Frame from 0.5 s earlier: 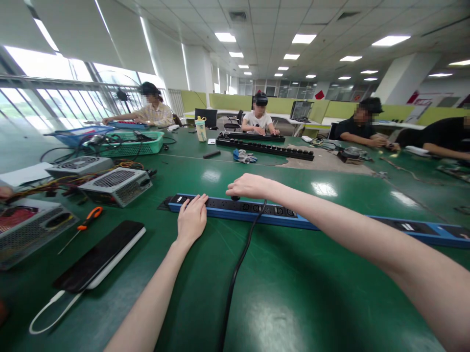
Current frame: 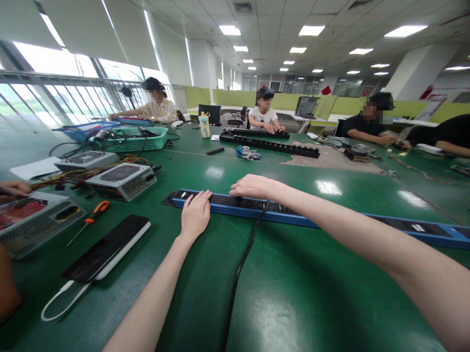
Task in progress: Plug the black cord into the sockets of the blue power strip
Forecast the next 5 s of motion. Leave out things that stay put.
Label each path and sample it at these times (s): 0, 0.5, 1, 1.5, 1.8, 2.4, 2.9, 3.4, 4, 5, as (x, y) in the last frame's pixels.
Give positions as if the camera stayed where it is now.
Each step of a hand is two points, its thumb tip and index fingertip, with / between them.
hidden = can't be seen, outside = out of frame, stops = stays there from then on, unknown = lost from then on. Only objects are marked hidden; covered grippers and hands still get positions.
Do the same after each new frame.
black power cord with plug: (247, 250) (246, 252) (248, 252) (248, 253) (248, 253) (248, 253) (246, 255) (247, 255) (245, 255) (248, 239)
right hand: (239, 196)/(237, 197) (238, 198)/(234, 199) (239, 197)/(233, 199) (237, 196)/(230, 199) (235, 196)/(229, 198) (236, 198)/(232, 201) (236, 199)/(234, 202) (236, 201)/(233, 202) (234, 203)/(234, 204) (273, 172)/(268, 165)

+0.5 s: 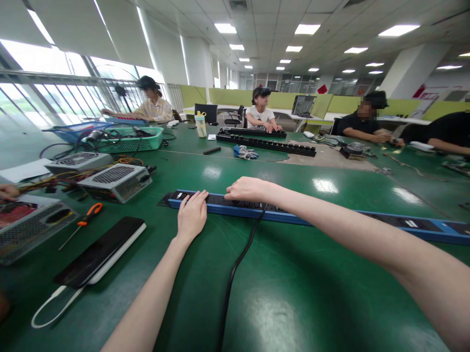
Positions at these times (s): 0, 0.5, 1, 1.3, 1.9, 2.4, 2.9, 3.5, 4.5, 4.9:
black power cord with plug: (244, 251) (245, 251) (246, 252) (246, 252) (245, 253) (244, 255) (244, 254) (242, 254) (245, 239) (267, 256)
right hand: (235, 197)/(231, 199) (236, 196)/(230, 198) (234, 196)/(227, 198) (232, 196)/(226, 198) (233, 197)/(229, 200) (232, 199)/(231, 202) (233, 200)/(230, 202) (231, 202)/(231, 204) (269, 171)/(264, 164) (298, 187)/(300, 187)

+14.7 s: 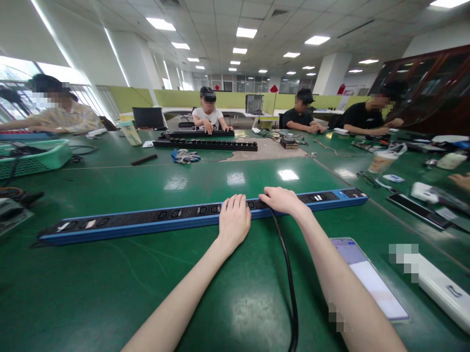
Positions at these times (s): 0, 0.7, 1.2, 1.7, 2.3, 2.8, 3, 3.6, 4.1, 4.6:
black power cord with plug: (289, 272) (287, 269) (285, 271) (285, 271) (285, 272) (284, 272) (284, 272) (283, 270) (259, 262) (271, 264)
right hand: (260, 195)/(267, 200) (256, 198)/(265, 203) (259, 197)/(267, 202) (258, 198)/(266, 204) (259, 198)/(266, 204) (258, 198)/(266, 204) (259, 198)/(266, 205) (260, 197)/(267, 204) (280, 171)/(286, 184) (298, 179)/(304, 189)

